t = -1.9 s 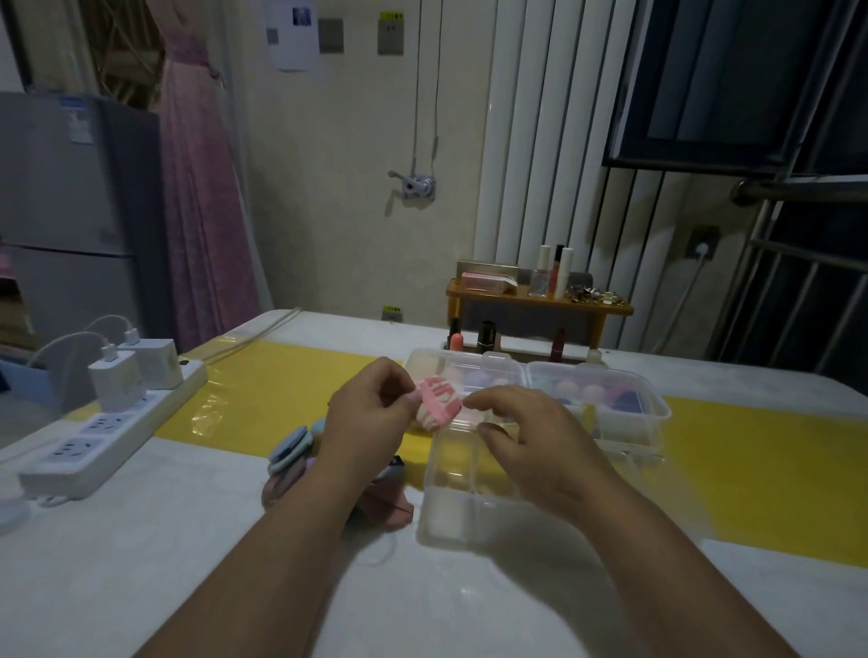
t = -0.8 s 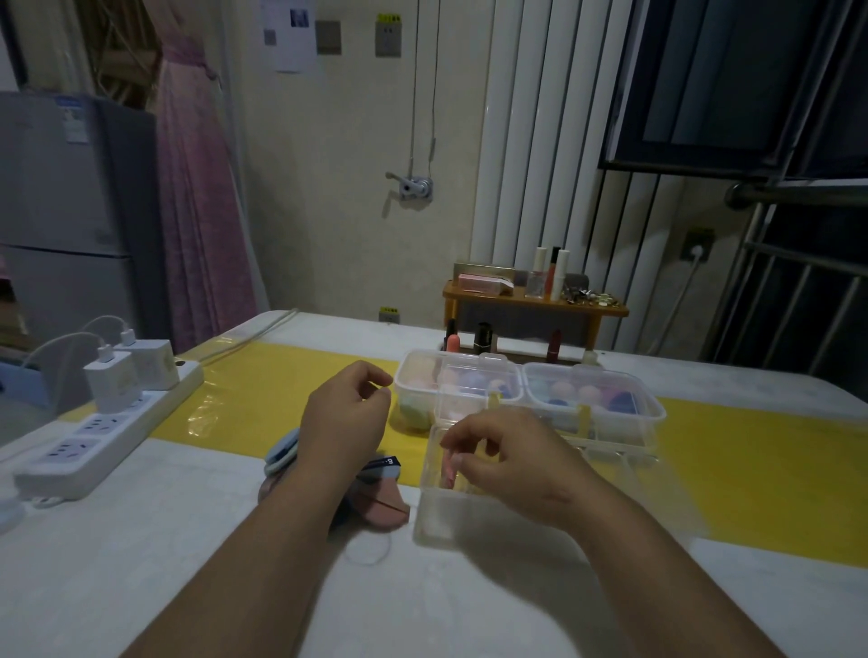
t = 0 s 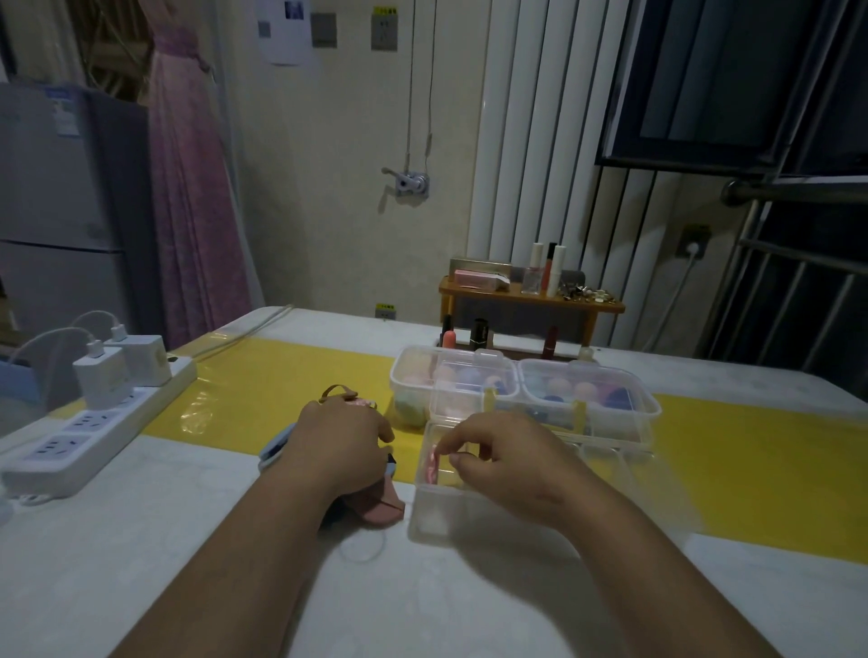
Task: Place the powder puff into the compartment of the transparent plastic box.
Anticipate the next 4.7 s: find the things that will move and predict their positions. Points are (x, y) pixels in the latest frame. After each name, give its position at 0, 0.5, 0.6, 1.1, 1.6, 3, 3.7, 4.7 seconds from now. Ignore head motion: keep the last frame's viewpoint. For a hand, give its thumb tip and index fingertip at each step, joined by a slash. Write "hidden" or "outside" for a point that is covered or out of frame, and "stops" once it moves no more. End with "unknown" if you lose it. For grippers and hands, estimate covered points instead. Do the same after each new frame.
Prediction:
blue puff with navy ribbon: (389, 465) (393, 421) (391, 412) (433, 401) (461, 430) (442, 478) stops
dusty rose powder puff: (377, 503) (377, 503) (377, 503) (377, 503) (377, 503) (377, 503) (377, 503) (412, 400)
left hand: (382, 439)/(394, 428) (389, 398)/(390, 390) (384, 392)/(380, 384) (409, 399)/(411, 397) (425, 423)/(438, 419) (386, 418)/(409, 416) (394, 467)/(400, 471) (386, 394)/(388, 389)
right hand: (455, 446)/(433, 446) (475, 434)/(439, 422) (474, 432)/(440, 418) (459, 427)/(434, 398) (470, 411)/(464, 411) (467, 426)/(444, 416) (472, 423)/(449, 411) (465, 427)/(443, 394)

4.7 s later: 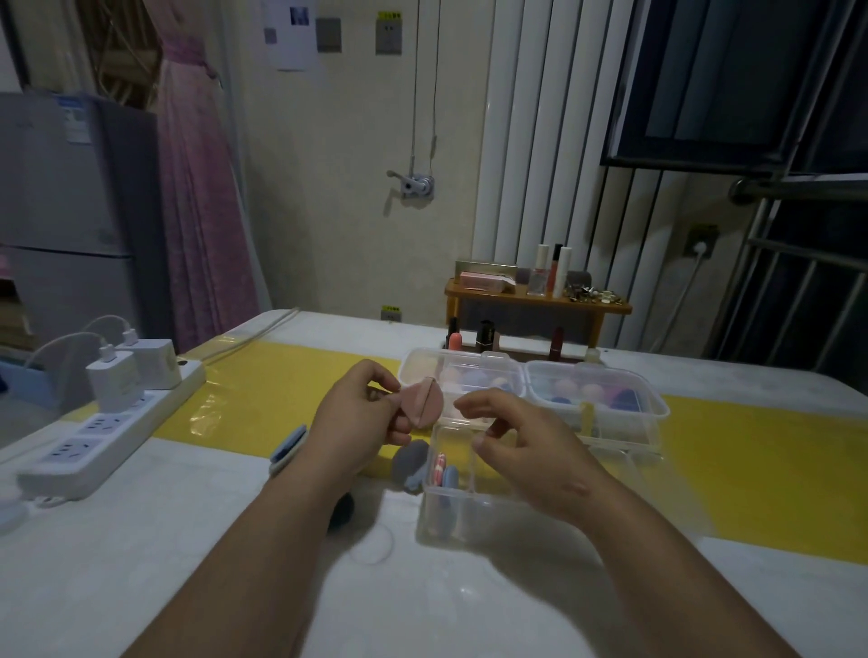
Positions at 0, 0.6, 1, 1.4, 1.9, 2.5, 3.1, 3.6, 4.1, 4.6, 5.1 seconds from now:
dusty rose powder puff: (419, 403) (463, 427) (462, 458) (460, 473) stops
round light blue powder puff: (410, 464) (410, 464) (410, 464) (410, 464) (410, 464) (414, 467) (417, 462) (415, 405) (462, 411) (497, 461) (486, 477)
left hand: (393, 396)/(395, 392) (423, 427)/(429, 423) (433, 433)/(439, 424) (431, 436)/(438, 424) (427, 430)/(435, 420) (436, 471)/(429, 455) (428, 456)/(419, 449) (389, 392)/(391, 383) (435, 420)/(436, 406) (431, 436)/(447, 432) (424, 437)/(443, 434)
right hand: (472, 429)/(449, 397) (479, 411)/(464, 409) (465, 431)/(458, 441) (461, 453)/(452, 456) (456, 455)/(446, 450) (468, 436)/(450, 437) (480, 429)/(451, 430) (483, 418)/(466, 404) (486, 411)/(475, 408) (498, 427)/(496, 436) (483, 466)/(468, 462)

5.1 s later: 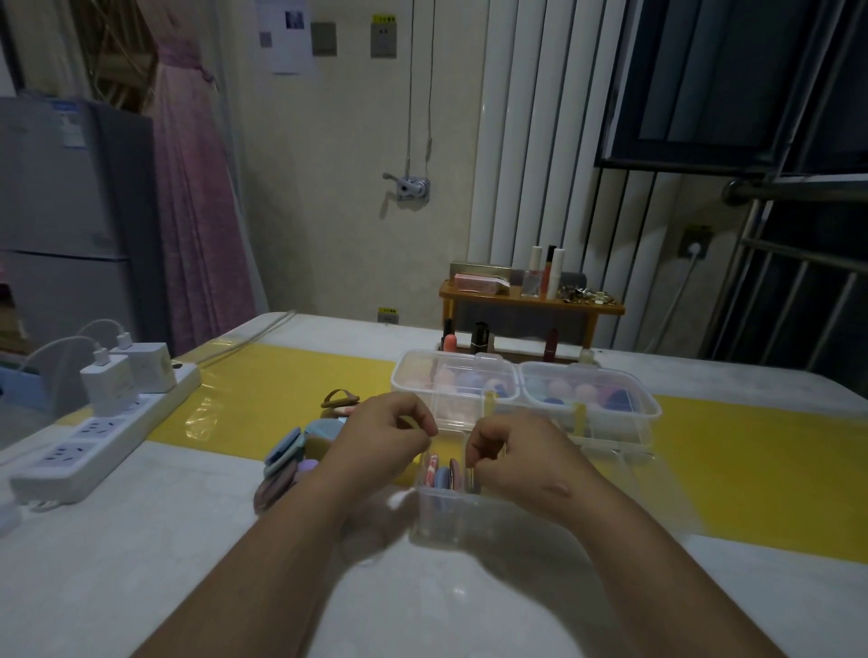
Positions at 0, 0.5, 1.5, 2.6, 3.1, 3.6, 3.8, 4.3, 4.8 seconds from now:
bright pink patterned powder puff: (353, 410) (353, 410) (353, 410) hidden hidden (411, 430) stops
dark green powder puff: hidden hidden (328, 511) (341, 508) (387, 536) stops
left hand: (418, 438)/(436, 436) (424, 435)/(436, 428) (344, 422)/(343, 431) (351, 414)/(348, 421) (401, 432)/(404, 429) (427, 440)/(414, 410) (392, 409)/(385, 417) (390, 416)/(385, 419) (375, 422)/(380, 407)
right hand: (476, 467)/(461, 463) (473, 459)/(465, 460) (477, 445)/(463, 443) (472, 443)/(463, 447) (469, 441)/(460, 447) (470, 441)/(462, 445) (469, 440)/(461, 443) (470, 439)/(462, 443) (474, 433)/(464, 437)

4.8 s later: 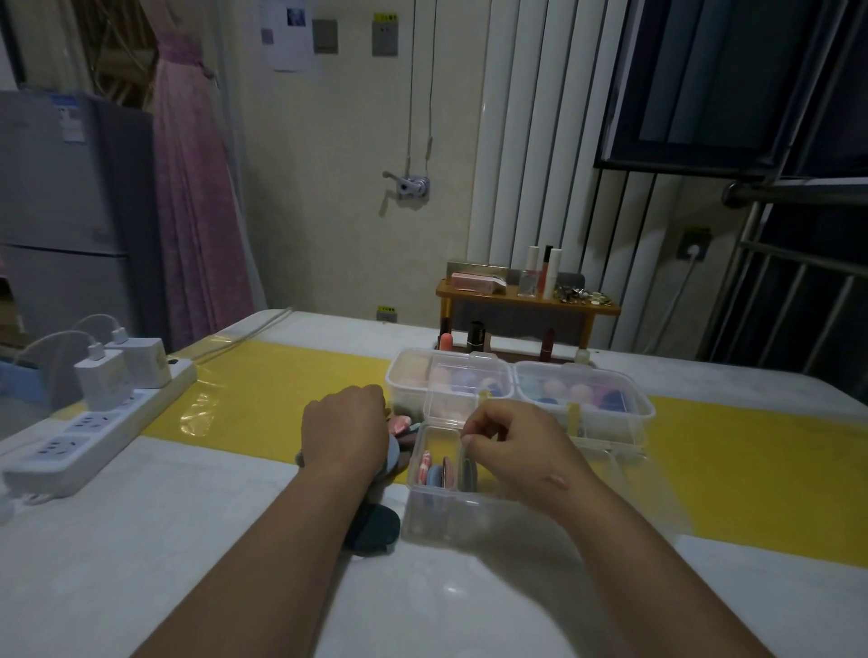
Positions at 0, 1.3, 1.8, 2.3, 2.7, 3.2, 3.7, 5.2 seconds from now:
olive brown powder puff: hidden (483, 418) (484, 464) (479, 477) stops
pale mint powder puff: hidden hidden hidden hidden hidden hidden (403, 440) (489, 453)
left hand: (368, 420)/(374, 404) (426, 415)/(439, 416) (412, 420)/(436, 412) (412, 414)/(433, 406) (355, 408)/(384, 385) (383, 437)/(395, 429) (385, 426)/(398, 415) (415, 431)/(439, 427)
right hand: (466, 431)/(456, 436) (496, 402)/(487, 409) (476, 430)/(471, 442) (473, 450)/(465, 447) (467, 452)/(463, 450) (487, 434)/(470, 432) (496, 428)/(474, 424) (485, 417)/(470, 427)

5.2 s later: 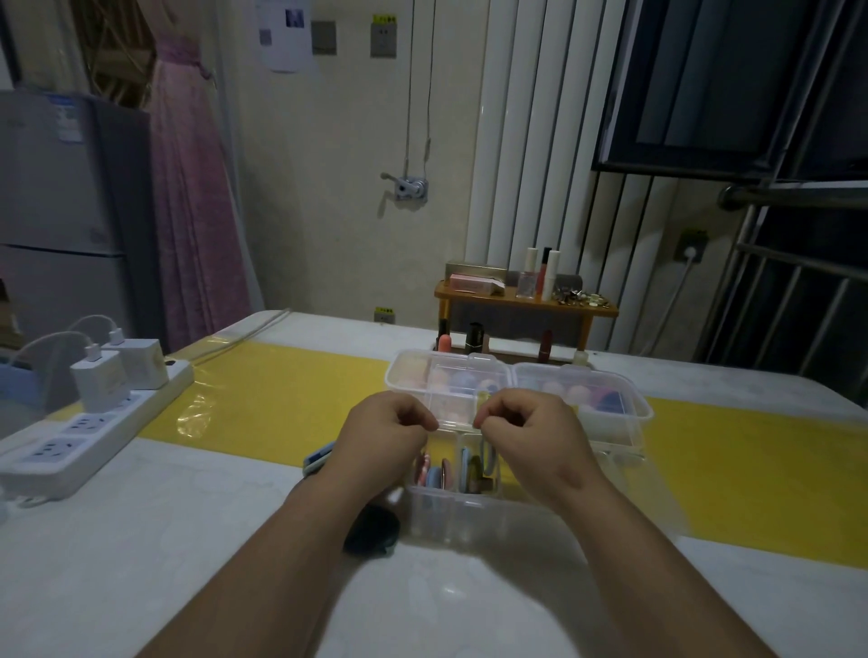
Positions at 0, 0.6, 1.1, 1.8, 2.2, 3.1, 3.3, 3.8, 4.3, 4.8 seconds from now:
pale mint powder puff: (488, 454) (484, 478) (489, 481) (490, 472) stops
round blue puff with ribbon: (383, 459) (383, 459) (383, 459) (383, 459) (383, 459) (391, 411) (404, 396) (466, 410) (535, 459) (519, 485)
left hand: (414, 433)/(438, 429) (414, 434)/(438, 429) (412, 432)/(436, 428) (345, 415)/(385, 396) (352, 431)/(374, 425) (368, 401)/(372, 396) (380, 393)/(382, 392) (439, 409)/(443, 406) (422, 418)/(434, 416) (422, 421)/(433, 419)
right hand: (484, 418)/(469, 428) (471, 441)/(462, 440) (474, 439)/(464, 436) (480, 431)/(477, 435) (489, 426)/(475, 429) (513, 400)/(498, 401) (502, 404)/(491, 400) (491, 404)/(478, 403) (523, 416)/(524, 428) (504, 448)/(499, 456)

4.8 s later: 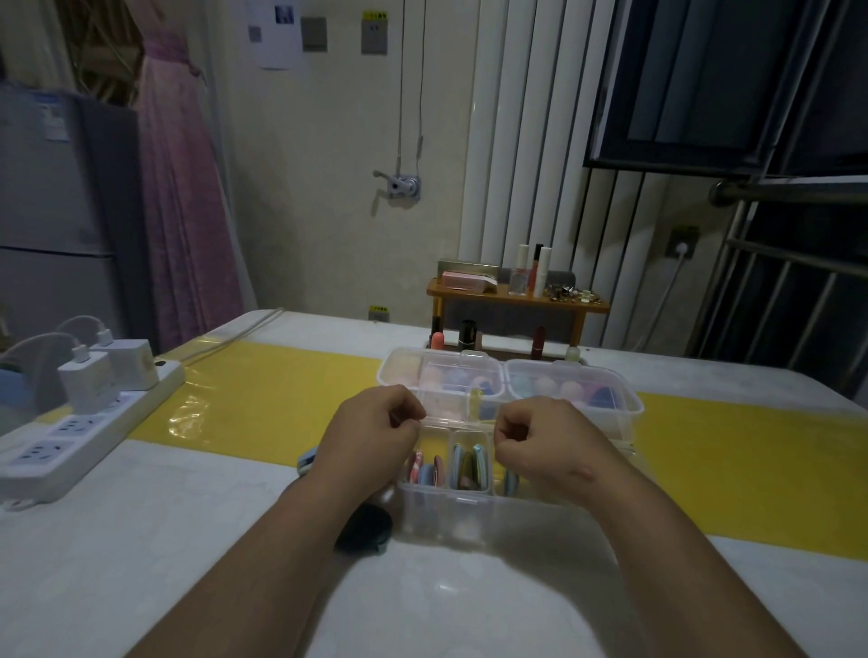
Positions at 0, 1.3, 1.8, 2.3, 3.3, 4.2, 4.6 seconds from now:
bright pink patterned powder puff: hidden (400, 432) (400, 416) (404, 393) (486, 412) (508, 477) (505, 475)
left hand: (414, 418)/(425, 417) (370, 433)/(397, 438) (379, 432)/(404, 418) (385, 384)/(397, 382) (411, 407)/(425, 405) (418, 420)/(428, 415) (385, 416)/(414, 412)
right hand: (495, 444)/(491, 452) (492, 421)/(486, 426) (490, 421)/(485, 426) (490, 414)/(485, 416) (503, 399)/(489, 396) (494, 440)/(490, 450) (499, 432)/(489, 439)

